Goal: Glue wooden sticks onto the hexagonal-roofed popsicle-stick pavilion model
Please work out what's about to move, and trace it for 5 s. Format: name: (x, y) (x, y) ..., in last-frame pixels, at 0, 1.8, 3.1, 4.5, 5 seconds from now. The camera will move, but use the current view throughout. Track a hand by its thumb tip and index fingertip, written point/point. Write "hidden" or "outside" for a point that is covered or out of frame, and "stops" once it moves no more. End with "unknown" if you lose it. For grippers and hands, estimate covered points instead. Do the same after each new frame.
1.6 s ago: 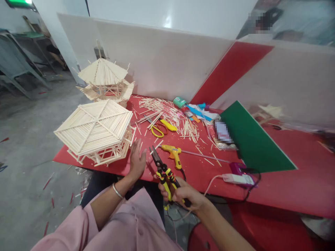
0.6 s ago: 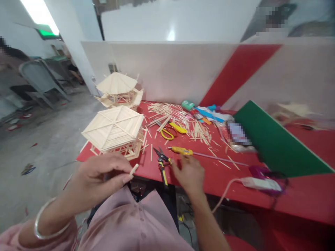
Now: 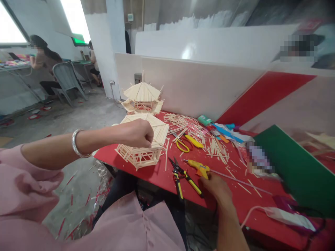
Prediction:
yellow hot glue gun: (200, 169) hidden (196, 147) (194, 151) (193, 152)

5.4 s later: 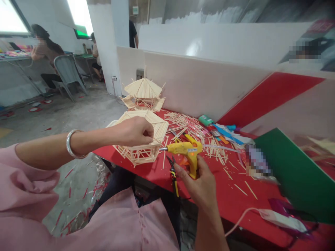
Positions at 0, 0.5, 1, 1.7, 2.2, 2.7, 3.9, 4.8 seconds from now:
yellow hot glue gun: (188, 150) (166, 145) (211, 153) (211, 173) stops
yellow-handled scissors: (181, 142) (181, 142) (181, 142) (181, 142) (181, 140) hidden (171, 144) (169, 142)
thin wooden stick: (157, 142) (140, 120) (135, 127) (181, 190) (177, 179) (178, 166) (164, 174) (147, 146)
left hand: (148, 139)/(146, 143) (135, 129)/(136, 131) (135, 132)/(133, 134) (175, 198)/(185, 191) (182, 182)/(178, 172) (182, 165)/(182, 169) (156, 176)/(162, 174) (137, 146)/(139, 146)
right hand: (175, 164)/(185, 161) (160, 154)/(170, 148) (190, 161)/(208, 162) (184, 175)/(186, 166) (179, 142)/(182, 139) unknown

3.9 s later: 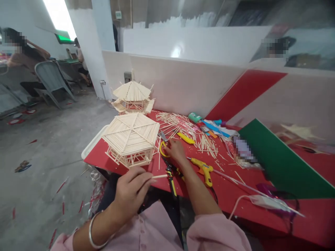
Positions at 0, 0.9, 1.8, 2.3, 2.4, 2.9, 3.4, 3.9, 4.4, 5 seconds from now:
yellow hot glue gun: (204, 168) (204, 168) (204, 168) (204, 168) (204, 168) (204, 168) (204, 168) (204, 168) (204, 167) (203, 159)
thin wooden stick: (158, 177) (140, 150) (139, 151) (140, 150) (139, 150) (137, 150) (136, 151) (137, 152) (133, 149) (122, 138)
left hand: (151, 179)/(156, 177) (129, 151)/(131, 151) (129, 152)/(130, 150) (128, 152)/(131, 150) (128, 152)/(131, 150) (126, 152)/(125, 150) (122, 153)/(124, 152) (126, 152)/(129, 150) (127, 152)/(131, 150) (126, 149)/(129, 154)
right hand: (166, 145)/(167, 141) (147, 148)/(149, 143) (150, 150)/(148, 146) (149, 150)/(147, 146) (149, 150)/(146, 146) (150, 150)/(146, 146) (149, 150)/(146, 146) (151, 152)/(148, 145) (206, 174)/(211, 171) (202, 169)/(203, 165)

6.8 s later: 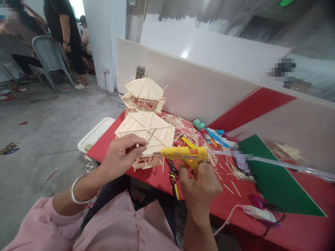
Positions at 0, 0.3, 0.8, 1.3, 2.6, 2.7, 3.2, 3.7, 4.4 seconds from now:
yellow hot glue gun: (188, 155) (196, 155) (205, 157) (205, 160) (196, 158) (196, 158) (207, 168) stops
thin wooden stick: (150, 137) (157, 139) (164, 142) (167, 144) (159, 143) (159, 143) (163, 144) (167, 152) (152, 154)
left hand: (145, 146)/(148, 148) (150, 147)/(154, 148) (151, 147)/(157, 148) (150, 147)/(157, 149) (140, 148)/(149, 148) (141, 148)/(149, 148) (147, 151)/(155, 151) (149, 156)/(155, 152) (148, 161)/(145, 147)
right hand: (188, 162)/(190, 166) (195, 162)/(197, 169) (205, 163)/(206, 173) (193, 163)/(203, 172) (188, 162)/(193, 169) (189, 163)/(194, 170) (199, 170)/(208, 174) (185, 158)/(184, 155) (167, 151)/(163, 150)

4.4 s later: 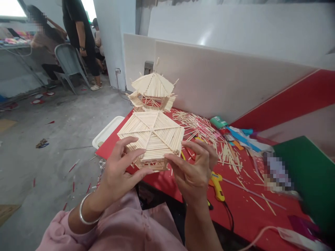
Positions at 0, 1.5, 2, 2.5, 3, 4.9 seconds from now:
left hand: (149, 167)/(145, 152) (145, 159)/(150, 159) (148, 161)/(151, 158) (146, 160)/(150, 158) (143, 159)/(149, 158) (150, 202)/(163, 200)
right hand: (171, 156)/(167, 156) (173, 168)/(168, 159) (172, 167)/(170, 160) (173, 167)/(169, 159) (170, 166)/(167, 157) (201, 142)/(200, 143)

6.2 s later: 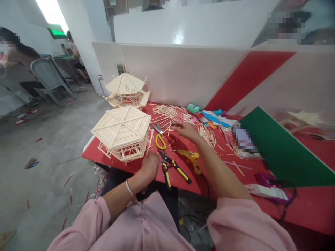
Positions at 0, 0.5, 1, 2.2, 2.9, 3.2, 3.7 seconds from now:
thin wooden stick: (157, 153) (134, 135) (133, 137) (134, 136) (123, 144) stops
left hand: (160, 163)/(158, 160) (119, 139)/(123, 142) (119, 138)/(123, 141) (121, 139)/(122, 142) (106, 145)/(107, 152) stops
right hand: (172, 128)/(172, 126) (139, 135)/(137, 134) (137, 134)/(135, 137) (137, 133)/(138, 136) (134, 139)/(132, 140) (131, 140)/(128, 142) (133, 138)/(130, 138)

